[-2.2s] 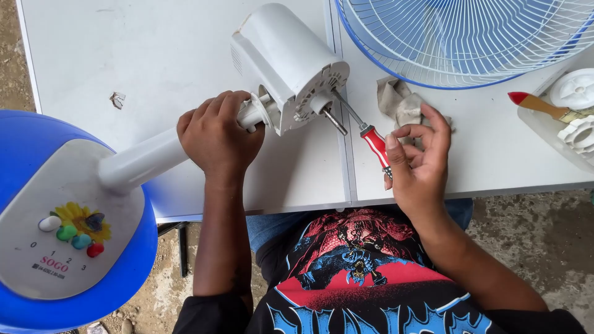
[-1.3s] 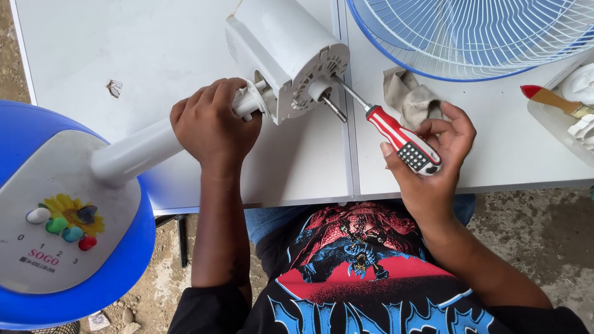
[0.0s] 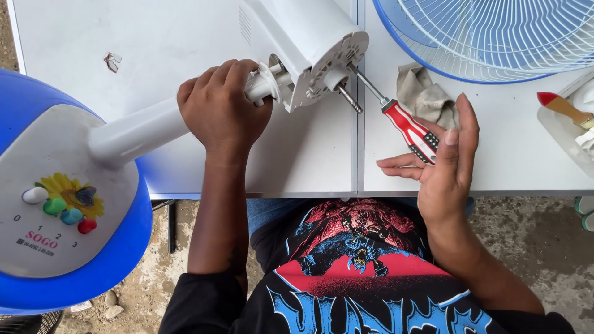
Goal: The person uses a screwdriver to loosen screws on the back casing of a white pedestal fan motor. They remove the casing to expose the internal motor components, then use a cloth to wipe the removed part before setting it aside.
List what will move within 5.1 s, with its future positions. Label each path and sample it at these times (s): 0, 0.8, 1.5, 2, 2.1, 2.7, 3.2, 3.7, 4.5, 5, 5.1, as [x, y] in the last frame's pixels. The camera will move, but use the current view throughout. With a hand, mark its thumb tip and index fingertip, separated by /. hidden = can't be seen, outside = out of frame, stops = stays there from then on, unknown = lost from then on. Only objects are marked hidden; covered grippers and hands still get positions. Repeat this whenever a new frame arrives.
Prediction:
white pedestal fan with blue base: [153, 127] [154, 126] [154, 126] [151, 124] [152, 125] [154, 125] [154, 126] [153, 125] [161, 130] [167, 137] [167, 133]
screwdriver with stars-and-stripes handle: [397, 114] [405, 113] [400, 113] [393, 117] [392, 118] [408, 107] [399, 114] [399, 115] [390, 130] [394, 121] [392, 118]
white vented motor cover plate: [329, 71] [331, 74] [330, 70] [329, 70] [329, 72] [330, 74] [329, 73] [330, 73] [329, 87] [341, 119] [343, 137]
left hand: [249, 89]/[253, 77] [251, 90]/[256, 76] [250, 90]/[254, 76] [249, 91]/[253, 74] [250, 90]/[253, 74] [252, 91]/[255, 76] [250, 92]/[253, 77] [251, 92]/[254, 74] [248, 89]/[257, 76] [258, 87]/[271, 78] [264, 92]/[275, 85]
right hand: [448, 133]/[453, 100] [466, 126]/[441, 110] [438, 132]/[443, 109] [414, 140]/[430, 118] [405, 140]/[420, 128] [433, 136]/[454, 111] [445, 143]/[463, 107] [407, 140]/[446, 105] [392, 151]/[400, 130] [400, 136]/[391, 124] [401, 128]/[387, 121]

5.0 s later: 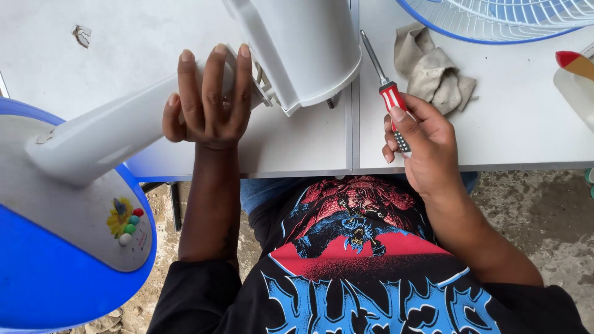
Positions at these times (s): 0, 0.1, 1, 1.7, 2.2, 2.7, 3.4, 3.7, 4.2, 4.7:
white pedestal fan with blue base: [130, 123] [130, 119] [113, 85] [97, 51] [98, 48] [97, 48] [99, 47] [98, 49] [103, 51] [102, 53]
screwdriver with stars-and-stripes handle: [390, 94] [388, 90] [380, 33] [383, 75] [357, 94] [356, 93] [358, 93] [358, 95] [367, 87] [365, 78]
white vented motor cover plate: [327, 95] [330, 115] [309, 49] [299, 36] [301, 30] [301, 30] [301, 31] [301, 31] [303, 32] [303, 24]
left hand: [231, 61]/[244, 49] [238, 67]/[251, 58] [205, 33]/[217, 26] [200, 52]/[203, 31] [203, 50]/[207, 16] [204, 49]/[206, 16] [204, 49]/[206, 24] [205, 48]/[213, 12] [207, 49]/[216, 17] [206, 45]/[203, 17]
right hand: [396, 111]/[387, 98] [397, 102]/[383, 94] [366, 45]/[366, 23] [363, 102]/[364, 70] [366, 107]/[351, 100] [366, 103]/[348, 99] [369, 102]/[350, 98] [370, 102]/[346, 101] [364, 106]/[376, 82] [373, 107]/[369, 109]

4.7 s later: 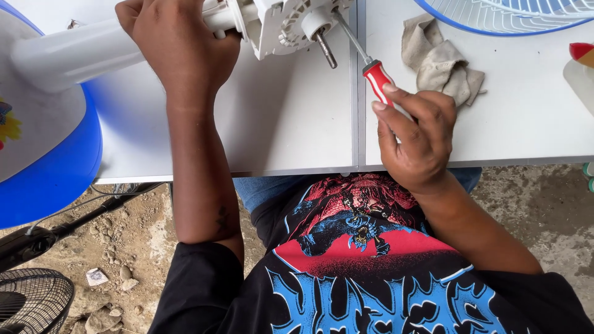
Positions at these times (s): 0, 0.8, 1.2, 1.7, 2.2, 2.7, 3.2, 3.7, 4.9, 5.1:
white pedestal fan with blue base: [102, 49] [117, 76] [117, 79] [117, 79] [116, 80] [117, 79] [116, 81] [116, 79] [112, 82] [110, 82]
screwdriver with stars-and-stripes handle: [375, 73] [425, 68] [430, 60] [442, 56] [448, 61] [442, 58] [438, 58] [438, 55] [421, 62] [430, 54]
left hand: [210, 40]/[207, 11] [220, 47]/[220, 19] [217, 54]/[222, 9] [218, 53]/outside [217, 55]/outside [215, 54]/[223, 4] [215, 53]/[221, 13] [219, 50]/[214, 24] stops
right hand: [382, 103]/[380, 106] [456, 127]/[465, 69] [448, 101]/[460, 75] [442, 98]/[452, 74] [425, 121]/[543, 20] [503, 72]/[519, 24] [452, 91]/[516, 26] [406, 99]/[542, 5] [420, 82]/[497, 28] [407, 69]/[523, 17]

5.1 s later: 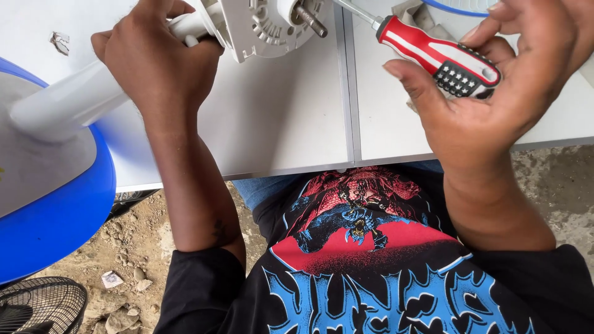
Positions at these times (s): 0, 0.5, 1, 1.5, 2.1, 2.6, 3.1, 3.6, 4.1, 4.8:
white pedestal fan with blue base: [88, 94] [112, 111] [102, 122] [103, 96] [97, 105] [95, 105] [88, 103] [58, 97] [44, 98] [49, 93]
screwdriver with stars-and-stripes handle: [408, 42] [388, 68] [403, 57] [357, 69] [403, 53] [371, 63] [373, 67] [332, 80] [311, 74] [350, 67]
white vented motor cover plate: [282, 11] [307, 34] [321, 81] [312, 92] [296, 80] [298, 77] [281, 61] [253, 37] [243, 38] [242, 37]
left hand: [197, 47]/[191, 22] [199, 53]/[205, 1] [208, 63]/[213, 63] [237, 65]/[241, 61] [210, 48]/[213, 43] [208, 42]/[218, 40] [177, 44]/[192, 20] [172, 64]/[160, 41] [143, 56]/[151, 18] [139, 46]/[153, 17]
right hand: [387, 60]/outside [391, 77]/[404, 65] [409, 66]/[386, 69] [358, 69]/[350, 86] [400, 72]/[395, 57] [363, 91]/[359, 74] [366, 91]/[384, 69] [325, 79]/[332, 66] [317, 73]/[318, 64] [342, 68]/[341, 57]

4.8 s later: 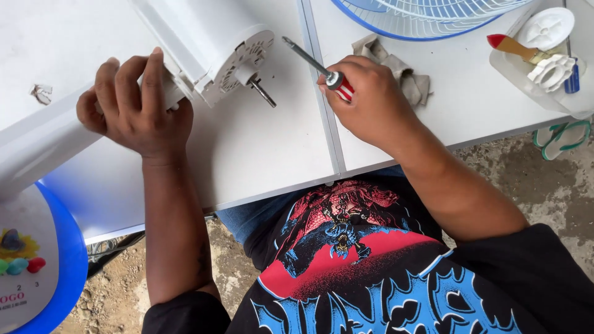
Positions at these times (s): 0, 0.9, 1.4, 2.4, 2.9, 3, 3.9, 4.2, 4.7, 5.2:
white pedestal fan with blue base: [58, 130] [56, 131] [55, 136] [60, 140] [68, 138] [69, 137] [81, 124] [70, 136] [62, 142] [70, 130]
screwdriver with stars-and-stripes handle: [336, 82] [446, 142] [337, 75] [352, 123] stops
white vented motor cover plate: [238, 68] [240, 65] [233, 71] [241, 77] [245, 70] [247, 73] [248, 72] [248, 68] [254, 72] [257, 60]
left hand: [144, 82]/[158, 56] [146, 87]/[157, 56] [146, 89]/[150, 59] [147, 86]/[156, 52] [154, 85]/[159, 59] [158, 87]/[160, 61] [179, 92]/[174, 80] [168, 91]/[163, 70] [167, 99]/[162, 77] [171, 94]/[166, 79]
right hand: [324, 88]/[323, 79] [437, 157]/[433, 130] [330, 87]/[324, 51] [245, 79]/[257, 47] [261, 58]/[272, 33] [262, 64]/[274, 36] [267, 57]/[286, 36] [263, 50]/[280, 38] [279, 49]/[288, 40] [294, 62]/[289, 38]

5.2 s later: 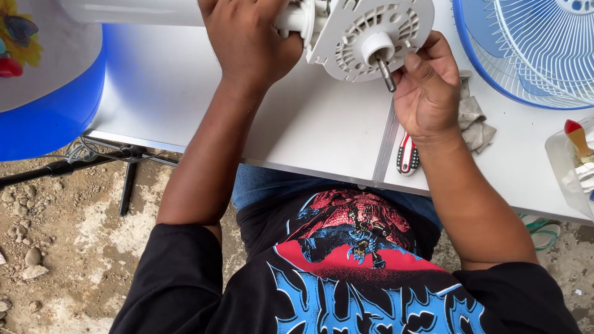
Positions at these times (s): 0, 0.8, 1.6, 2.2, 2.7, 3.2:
white pedestal fan with blue base: [167, 11] [179, 6] outside [179, 6] [180, 4] [179, 0]
white vented motor cover plate: [373, 39] [375, 47] [373, 43] [372, 48] [372, 48] [368, 60]
left hand: [276, 28]/[285, 12] [274, 27]/[258, 18] [272, 31]/[257, 15] [273, 39]/[273, 24] [275, 40]/[278, 23] [295, 66]/outside
right hand: [410, 57]/[414, 34] [409, 76]/[411, 44] [418, 70]/[415, 47] [417, 71]/[418, 47] [415, 72]/[420, 46] [412, 72]/[419, 48]

